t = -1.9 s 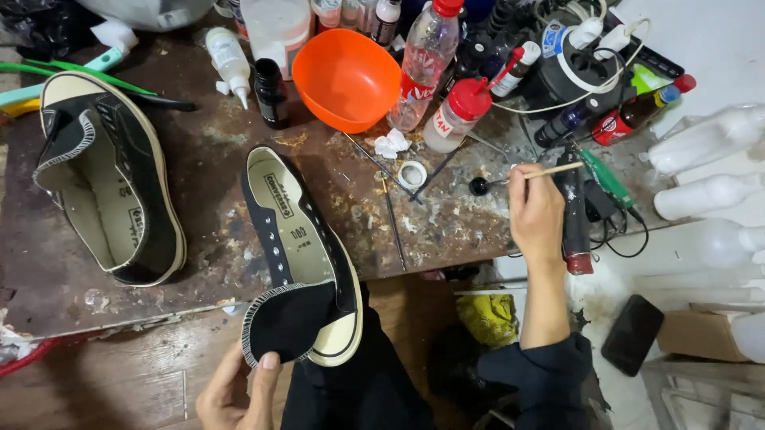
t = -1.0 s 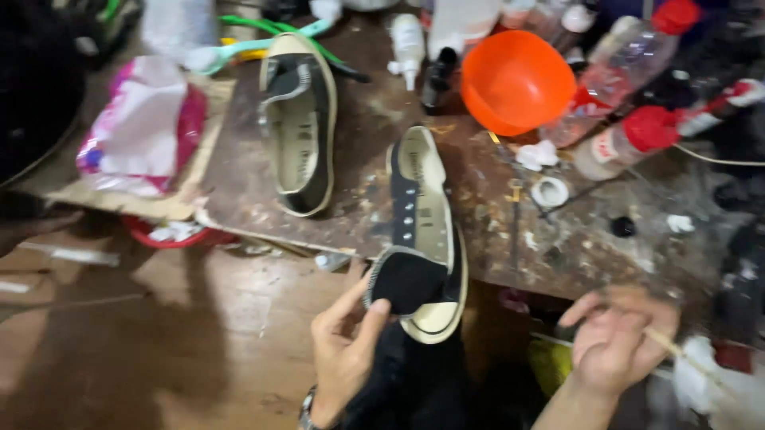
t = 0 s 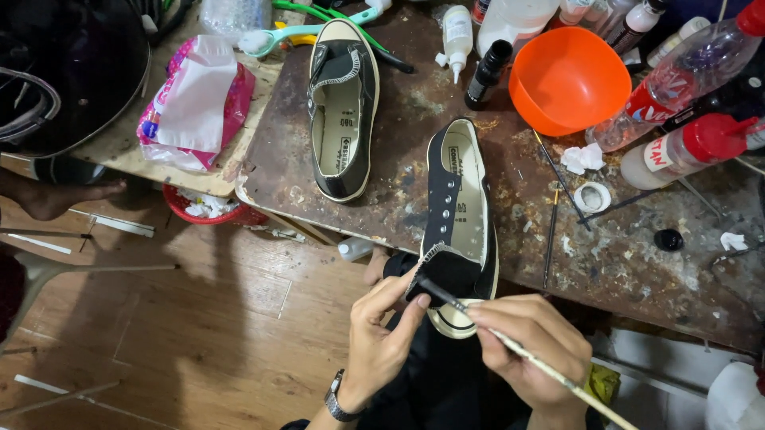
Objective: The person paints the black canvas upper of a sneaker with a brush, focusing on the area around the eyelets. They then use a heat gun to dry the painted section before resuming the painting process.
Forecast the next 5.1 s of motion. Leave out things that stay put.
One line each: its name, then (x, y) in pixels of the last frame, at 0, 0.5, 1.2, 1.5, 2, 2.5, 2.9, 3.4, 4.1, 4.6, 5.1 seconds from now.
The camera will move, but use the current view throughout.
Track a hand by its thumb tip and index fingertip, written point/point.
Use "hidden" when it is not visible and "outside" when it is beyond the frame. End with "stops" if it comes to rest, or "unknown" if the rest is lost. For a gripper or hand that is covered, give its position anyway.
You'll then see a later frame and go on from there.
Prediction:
long wooden-handled paintbrush: (530, 357) (533, 343) (532, 352) (561, 349) (537, 356) (530, 358) (519, 364) (554, 359) (547, 364) (529, 373) (538, 369)
left hand: (426, 297)/(426, 264) (425, 296)/(425, 262) (426, 299)/(426, 268) (425, 304)/(428, 269) (426, 304)/(436, 285) (428, 305)/(436, 280) (429, 305)/(437, 302) (428, 304)/(433, 273) (441, 301)/(431, 261) (435, 300)/(439, 274) (440, 301)/(442, 271)
right hand: (479, 323)/(472, 314) (487, 308)/(482, 298) (483, 326)/(476, 315) (520, 318)/(511, 309) (491, 316)/(486, 309) (490, 326)/(484, 313) (478, 336)/(470, 326) (502, 329)/(496, 314) (501, 338)/(497, 314) (488, 351)/(476, 332) (498, 349)/(483, 330)

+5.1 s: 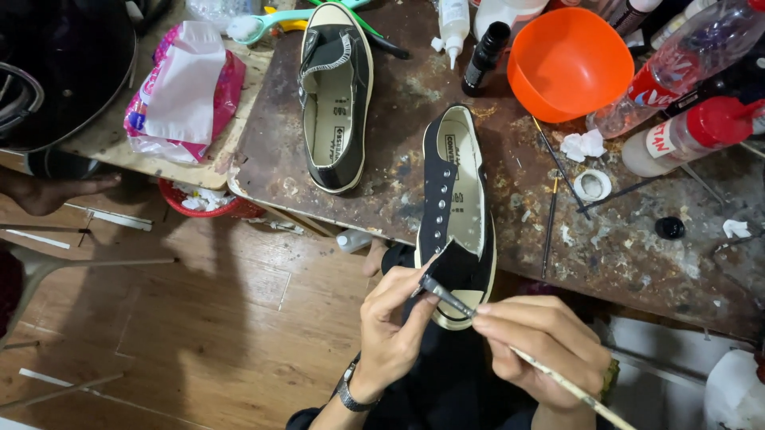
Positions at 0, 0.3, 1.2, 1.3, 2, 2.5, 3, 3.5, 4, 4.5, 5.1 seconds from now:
long wooden-handled paintbrush: (532, 361) (536, 358) (542, 341) (541, 336) (541, 339) (551, 359) (560, 325) (560, 346) (559, 351) (560, 345) (561, 353)
left hand: (434, 293)/(435, 262) (435, 292)/(435, 264) (428, 297)/(435, 274) (428, 298)/(430, 267) (429, 297)/(432, 265) (434, 291)/(437, 259) (431, 290)/(432, 251) (439, 287)/(440, 246) (462, 267)/(458, 242) (461, 265)/(465, 242) (462, 265)/(464, 238)
right hand: (491, 341)/(476, 322) (492, 347)/(483, 315) (504, 321)/(497, 303) (506, 310)/(499, 296) (503, 315)/(491, 303) (500, 332)/(486, 317) (518, 290)/(508, 280) (516, 322)/(501, 306) (523, 324)/(522, 299) (523, 315)/(521, 297) (517, 336)/(515, 301)

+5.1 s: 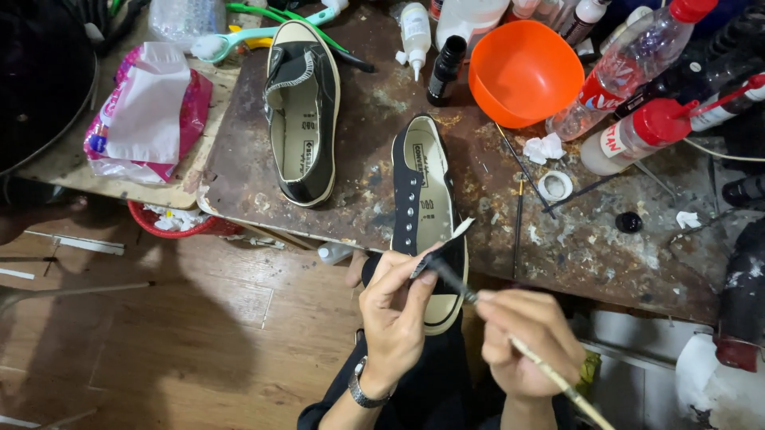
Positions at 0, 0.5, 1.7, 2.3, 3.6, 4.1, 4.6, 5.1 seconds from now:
long wooden-handled paintbrush: (528, 352) (538, 346) (551, 347) (546, 347) (551, 343) (564, 332) (540, 313) (547, 322)
left hand: (430, 272)/(431, 245) (430, 271)/(431, 243) (433, 273)/(432, 243) (430, 272)/(427, 241) (429, 273)/(427, 242) (418, 273)/(419, 243) (408, 267)/(416, 267) (410, 270)/(424, 240)
right hand: (486, 339)/(483, 304) (498, 322)/(492, 297) (507, 324)/(500, 298) (503, 322)/(502, 294) (495, 324)/(489, 300) (522, 294)/(518, 279) (495, 282)/(493, 268) (504, 290)/(500, 276)

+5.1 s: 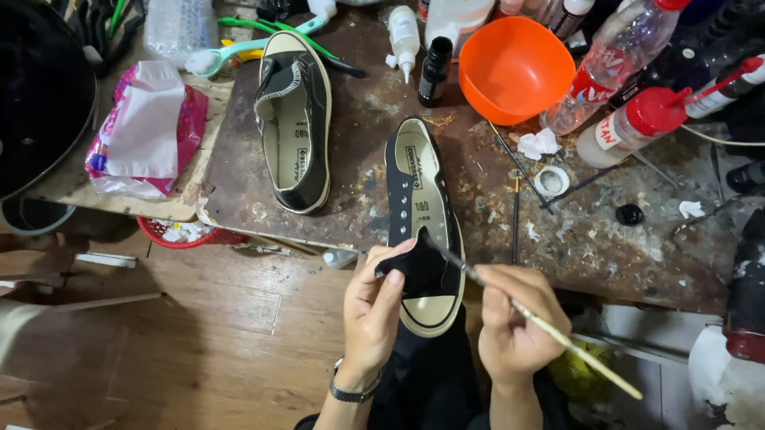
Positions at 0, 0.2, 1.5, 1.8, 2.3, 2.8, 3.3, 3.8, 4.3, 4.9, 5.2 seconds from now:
long wooden-handled paintbrush: (533, 318) (534, 322) (522, 307) (516, 317) (501, 321) (514, 319) (523, 314) (520, 331) (560, 320) (541, 322) (540, 317)
black canvas sneaker with cream toe cap: (424, 226) (423, 227) (414, 226) stops
left hand: (397, 272)/(410, 242) (397, 271)/(410, 238) (420, 239)/(414, 212) (419, 238)/(417, 214) (422, 239)/(417, 213) (422, 239)/(417, 213) (428, 243)/(401, 200) (421, 240)/(369, 191) stops
right hand: (489, 288)/(486, 274) (495, 288)/(489, 276) (486, 279)/(485, 262) (478, 281)/(474, 272) (456, 306)/(454, 276) (465, 303)/(469, 272) (482, 276)/(474, 265) (461, 319)/(462, 280) (499, 288)/(498, 274) (490, 287)/(494, 271) (500, 282)/(500, 266)

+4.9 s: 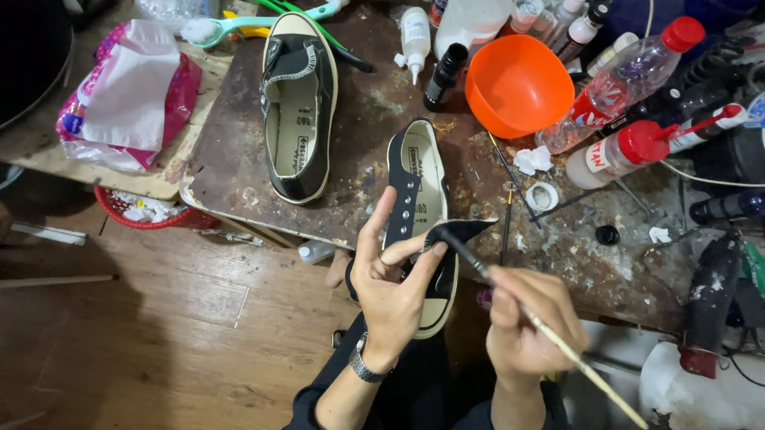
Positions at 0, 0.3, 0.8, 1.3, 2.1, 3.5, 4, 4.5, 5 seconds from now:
long wooden-handled paintbrush: (546, 331) (545, 326) (551, 327) (608, 334) (635, 370) (706, 270) (704, 263) (698, 254) (707, 293)
black canvas sneaker with cream toe cap: (421, 228) (422, 228) (423, 228) (421, 232) (421, 232) (439, 227) (446, 227) (442, 226) (432, 227)
left hand: (441, 244)/(387, 193) (440, 244)/(386, 191) (439, 242)/(377, 183) (422, 258)/(339, 179) (311, 265)/(341, 271) (416, 250)/(392, 209) (423, 251)/(395, 217) (419, 253)/(393, 220) (415, 252)/(390, 220)
right hand: (499, 294)/(502, 278) (509, 289)/(507, 274) (520, 292)/(511, 278) (605, 324)/(598, 307) (632, 347)/(627, 327) (674, 246)/(663, 246) (672, 242)/(659, 246) (662, 236)/(647, 238) (687, 268)/(677, 268)

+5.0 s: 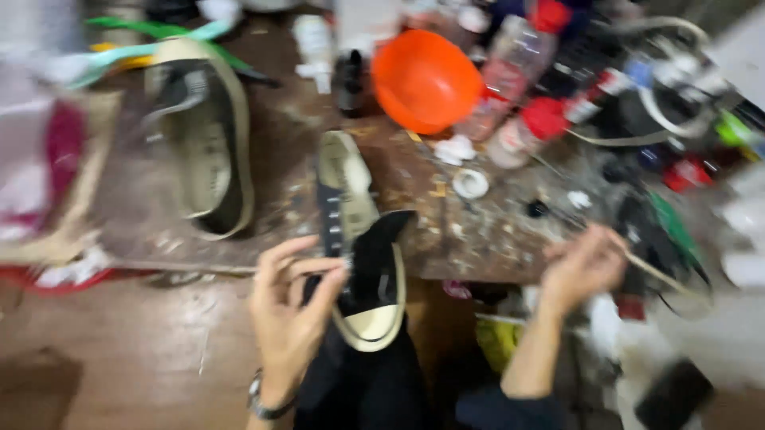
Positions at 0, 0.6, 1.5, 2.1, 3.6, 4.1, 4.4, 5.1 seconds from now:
long wooden-handled paintbrush: (622, 251) (443, 341) (450, 317) (443, 336) (443, 331) (464, 322) (456, 324) (457, 318)
black canvas sneaker with cream toe cap: (359, 241) (327, 250) (323, 251) stops
left hand: (343, 272)/(311, 244) (327, 265)/(287, 244) (326, 272)/(288, 249) (329, 276)/(292, 263) (330, 278)/(296, 267) (329, 278)/(291, 266) (330, 279)/(293, 266) (327, 280)/(287, 259)
right hand: (602, 231)/(594, 232) (392, 323)/(400, 297) (401, 283)/(400, 274) (387, 298)/(385, 287) (395, 291)/(399, 278) (404, 296)/(412, 274) (398, 289)/(401, 275) (396, 291)/(394, 283)

